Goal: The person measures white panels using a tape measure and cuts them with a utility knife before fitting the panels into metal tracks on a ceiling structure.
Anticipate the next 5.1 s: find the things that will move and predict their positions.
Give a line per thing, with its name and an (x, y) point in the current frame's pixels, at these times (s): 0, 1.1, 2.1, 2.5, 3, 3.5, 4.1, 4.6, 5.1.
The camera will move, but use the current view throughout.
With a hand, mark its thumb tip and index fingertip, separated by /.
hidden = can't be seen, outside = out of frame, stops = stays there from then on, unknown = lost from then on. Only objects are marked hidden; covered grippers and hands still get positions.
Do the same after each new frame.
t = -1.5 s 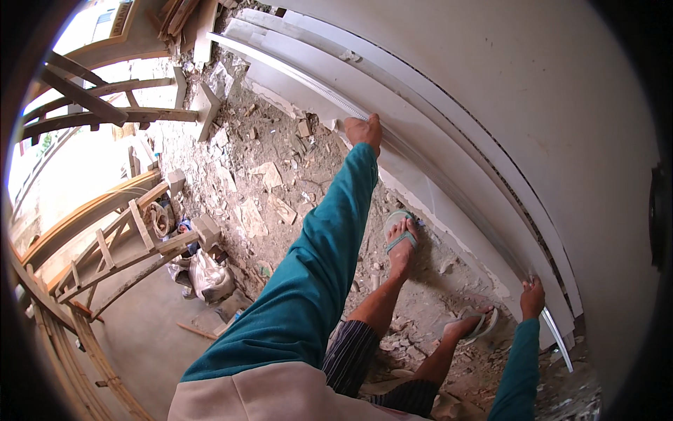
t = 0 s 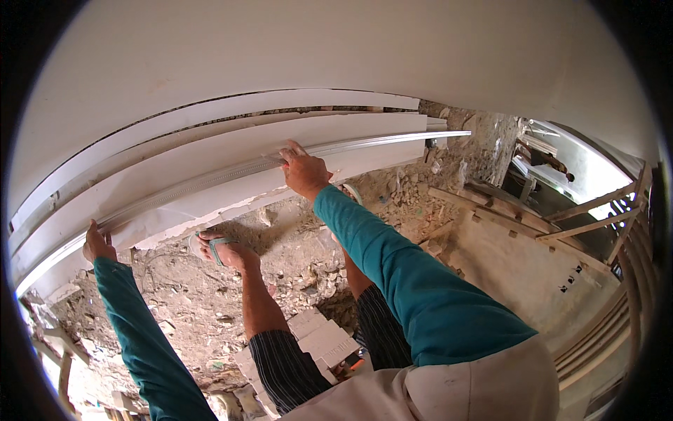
long silver metal track: (216, 179) (226, 174) (280, 160) (231, 175) (171, 191) (143, 206) (151, 200) (157, 196) (129, 202)
red utility knife: (278, 160) (279, 164) (400, 139) (340, 146) (255, 171) (256, 170) (253, 167) (255, 164) (221, 147)
left hand: (90, 218)/(95, 223) (81, 222)/(87, 225) (67, 228)/(71, 229) (93, 247)/(88, 241) (91, 222)/(97, 231) (103, 221)/(70, 251) (106, 222)/(69, 247) (104, 220)/(70, 241) (111, 220)/(78, 239)
right hand: (285, 169)/(284, 152) (290, 170)/(285, 151) (394, 132)/(390, 143) (335, 145)/(341, 131) (257, 176)/(244, 167) (264, 168)/(250, 162) (264, 167)/(251, 161) (261, 164)/(254, 158) (221, 168)/(216, 149)

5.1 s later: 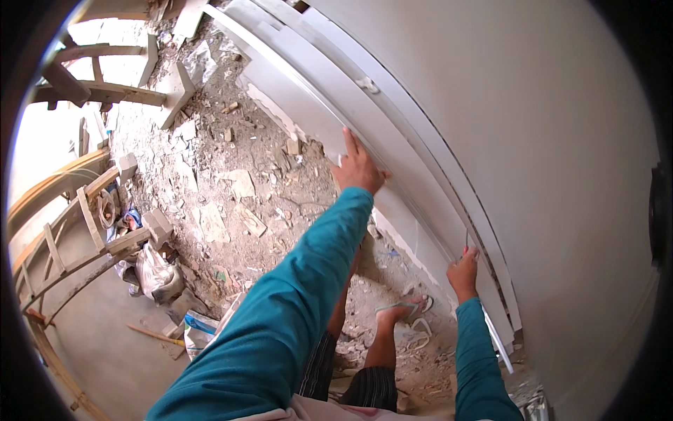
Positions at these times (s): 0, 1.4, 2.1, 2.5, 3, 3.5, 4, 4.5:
long silver metal track: (405, 189) (250, 53) (284, 79) (329, 113) (381, 168) (396, 192) (405, 206) (420, 224)
red utility knife: (466, 247) hidden hidden (341, 115) (390, 168) (429, 219) (453, 259) (468, 275)
left hand: (387, 177)/(348, 135) (382, 171)/(362, 151) (371, 165)/(356, 146) (375, 176)/(354, 142) (378, 168)/(343, 126) (377, 165)/(338, 123) (371, 162)/(331, 122) unknown
right hand: (452, 253)/(464, 244) (276, 62)/(276, 59) (311, 95)/(309, 93) (347, 129)/(348, 128) (395, 181)/(398, 178) (439, 238)/(439, 231) (459, 274)/(460, 269) (458, 283)/(469, 281)

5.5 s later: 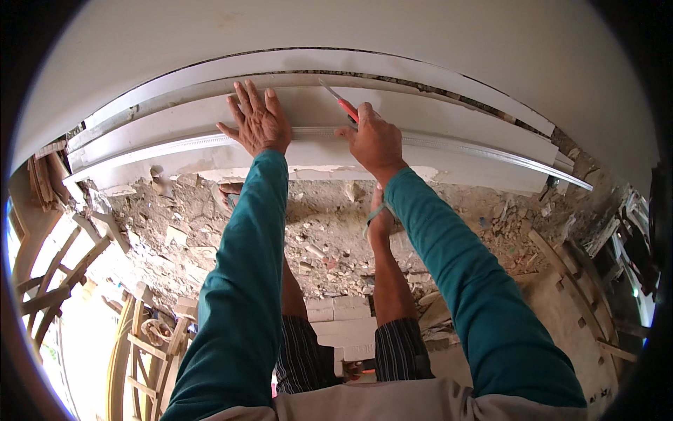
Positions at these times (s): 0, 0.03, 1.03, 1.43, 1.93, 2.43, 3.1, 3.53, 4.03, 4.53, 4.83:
long silver metal track: (310, 134) (311, 133) (320, 129) (324, 123) (328, 130) (347, 135) (366, 141) (362, 137) (361, 137) (360, 137) (351, 137)
red utility knife: (347, 107) (346, 107) (344, 129) (396, 129) (476, 146) (469, 130) (463, 132) (466, 140) (456, 141) (500, 153) (537, 164)
left hand: (271, 92)/(247, 81) (270, 92)/(247, 81) (272, 94)/(256, 81) (263, 92)/(247, 80) (260, 93)/(246, 83) (248, 104)/(237, 88) (403, 96)/(377, 74) (403, 100)/(381, 82) (399, 100)/(381, 78) (389, 98)/(370, 77) (385, 97)/(368, 76)
right hand: (333, 129)/(362, 115) (334, 129)/(362, 115) (358, 141)/(367, 132) (411, 143)/(419, 135) (487, 157)/(492, 152) (456, 147)/(474, 144) (454, 146)/(470, 143) (466, 153)/(472, 148) (469, 151)/(471, 147) (509, 162)/(511, 157) (542, 173)/(545, 168)

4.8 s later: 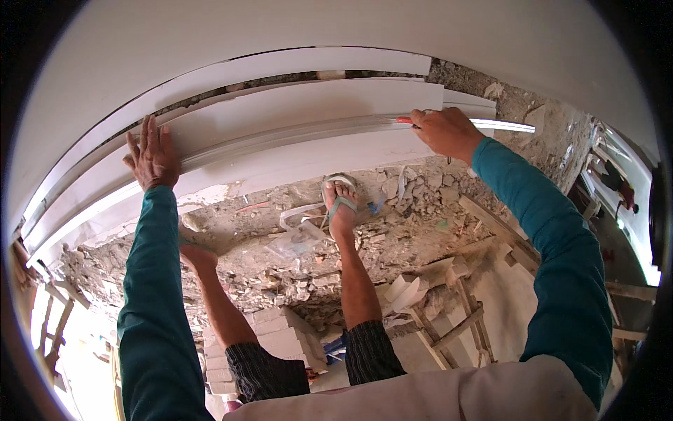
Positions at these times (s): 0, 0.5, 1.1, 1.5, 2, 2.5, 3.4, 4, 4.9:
long silver metal track: (210, 157) (209, 156) (207, 155) (200, 157) (161, 160) (138, 100) (70, 158) stops
red utility knife: (405, 120) (440, 118) (510, 134) (391, 141) (380, 114) (355, 62) (256, 109) (263, 101) (251, 107)
right hand: (416, 130)/(422, 122) (449, 128)/(455, 119) (511, 144)/(513, 132) (392, 149)/(404, 120) (386, 111)/(393, 95) (344, 54)/(359, 36) (260, 108)/(247, 82) (268, 104)/(257, 79) (252, 117)/(247, 84)

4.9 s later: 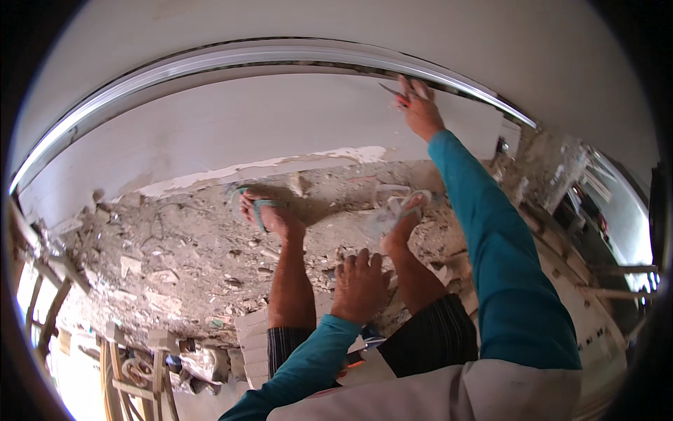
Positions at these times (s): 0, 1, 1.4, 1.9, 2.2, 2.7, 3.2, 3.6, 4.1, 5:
red utility knife: (397, 95) (378, 88) (394, 83) (402, 73) (405, 73) (404, 73) (402, 75) (432, 66) (504, 86) (502, 111)
long white drywall panel with brown back: (252, 121) (252, 121) (252, 121) (252, 121) (200, 100) (195, 94) (193, 97) (193, 95) (171, 66) (178, 34)
left hand: (389, 277)/(378, 259) (343, 263)/(333, 240) (302, 262)/(294, 230) (116, 194)/(103, 163) (114, 194)/(98, 178) (80, 185)/(93, 175) (90, 181)/(94, 177) (87, 185)/(91, 175) (56, 175)/(59, 158) (57, 116)/(82, 87)
right hand: (395, 102)/(401, 77) (380, 92)/(383, 71) (399, 93)/(404, 68) (401, 79)/(412, 74) (403, 78)/(414, 74) (400, 78)/(409, 66) (400, 79)/(408, 70) (422, 81)/(426, 68) (498, 84)/(502, 80) (497, 102)/(507, 101)

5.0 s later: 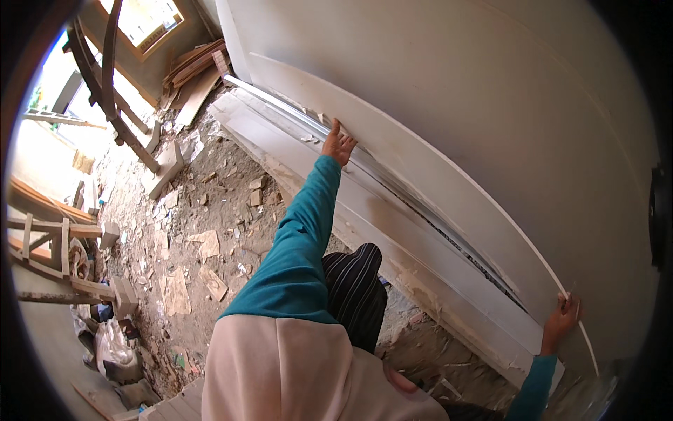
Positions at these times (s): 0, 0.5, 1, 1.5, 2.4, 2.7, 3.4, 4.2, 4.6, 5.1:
red utility knife: (564, 303) (557, 298) (526, 299) (484, 314) (468, 315) (466, 316) (467, 315) (507, 284) (505, 289) (501, 304)
long white drywall panel with brown back: (421, 177) (463, 201) (498, 257) (470, 262) (449, 252) (446, 250) (447, 253) (463, 244) (461, 245) (447, 246)
left hand: (333, 119)/(344, 132) (335, 107)/(338, 131) (355, 141)/(355, 142) (346, 180)/(350, 176) (362, 237)/(386, 209) (364, 226)/(390, 209) (362, 223)/(386, 210) (380, 207)/(383, 189) (380, 208)/(386, 188) (345, 171)/(328, 171)
right hand: (561, 297)/(567, 296) (559, 295)/(563, 287) (535, 300)/(536, 302) (492, 319)/(497, 316) (482, 315)/(486, 297) (481, 314)/(486, 297) (479, 318)/(482, 299) (501, 297)/(511, 288) (503, 298)/(510, 292) (501, 314)/(507, 307)

